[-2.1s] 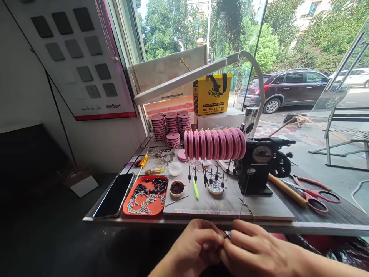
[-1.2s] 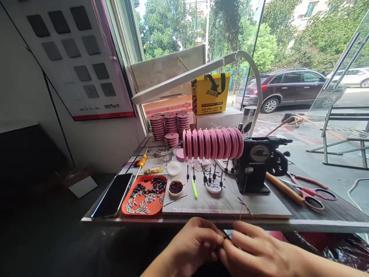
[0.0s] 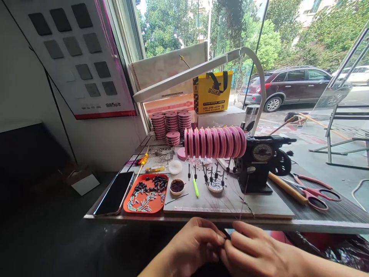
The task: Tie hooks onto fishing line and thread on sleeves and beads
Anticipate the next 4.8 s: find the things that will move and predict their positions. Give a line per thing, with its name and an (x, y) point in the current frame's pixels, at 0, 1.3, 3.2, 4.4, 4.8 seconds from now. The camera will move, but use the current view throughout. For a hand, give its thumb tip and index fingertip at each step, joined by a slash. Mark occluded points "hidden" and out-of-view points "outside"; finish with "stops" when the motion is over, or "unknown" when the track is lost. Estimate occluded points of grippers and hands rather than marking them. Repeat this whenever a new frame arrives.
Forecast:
fishing hook with line: (225, 235) (225, 239) (245, 256) (242, 259) (240, 260)
left hand: (221, 243)/(223, 243) (223, 245)/(223, 242) (244, 264)/(250, 265) outside/(241, 263) (238, 275)/(240, 266)
right hand: (233, 261)/(223, 259) (237, 273)/(218, 264) (250, 252)/(251, 266) (244, 248)/(244, 259) (236, 249)/(245, 267)

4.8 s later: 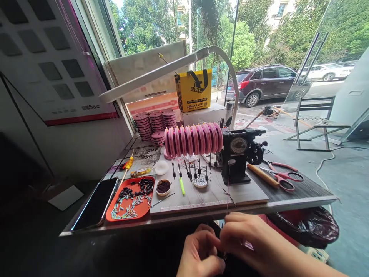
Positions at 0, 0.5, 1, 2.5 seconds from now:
thin metal needle tool: (163, 199) (163, 199) (163, 199) (164, 210)
fishing hook with line: (223, 252) (219, 245) (222, 246) (169, 219)
left hand: (222, 267)/(223, 258) (224, 251)/(219, 245) (227, 248)/(223, 251) (173, 216)/(168, 220)
right hand: (218, 243)/(227, 258) (225, 253)/(223, 257) (234, 220)/(236, 233) (170, 242)/(166, 252)

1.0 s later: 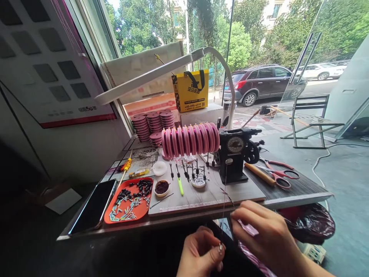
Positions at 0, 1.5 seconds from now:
thin metal needle tool: (162, 199) (160, 212)
fishing hook with line: (221, 246) (167, 220)
left hand: (225, 248)/(222, 251) (171, 217)/(167, 221)
right hand: (232, 220)/(234, 233) (169, 244)/(166, 254)

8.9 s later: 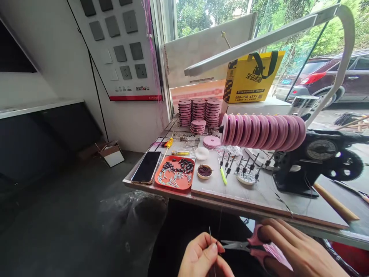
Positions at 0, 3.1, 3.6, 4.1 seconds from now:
thin metal needle tool: (210, 237) (212, 241) (201, 219) (203, 179)
left hand: (216, 240)/(219, 253) (218, 248)/(219, 228) (205, 224)/(207, 226) (209, 193)/(216, 189)

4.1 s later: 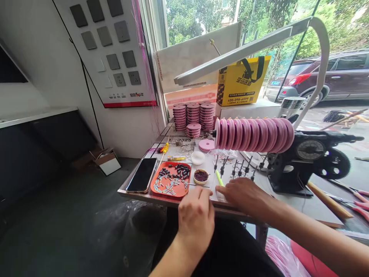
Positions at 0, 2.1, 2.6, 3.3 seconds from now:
small dark red bead: hidden (201, 171) (197, 190) (196, 208)
left hand: (206, 200)/(213, 196) (199, 171)/(202, 174) (197, 190)/(201, 196) (198, 208)/(196, 210)
right hand: (226, 194)/(222, 195) (205, 235)/(204, 252) (207, 183)/(201, 187) (201, 194)/(197, 192)

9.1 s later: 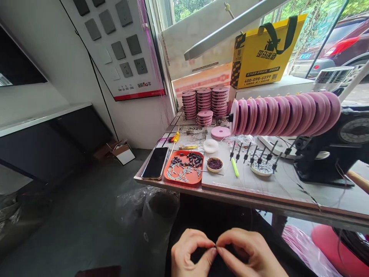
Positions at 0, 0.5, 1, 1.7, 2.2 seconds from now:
left hand: (216, 247)/(214, 248) (215, 245)/(214, 250) (212, 244)/(213, 252) (205, 243)/(212, 257) (204, 244)/(210, 255)

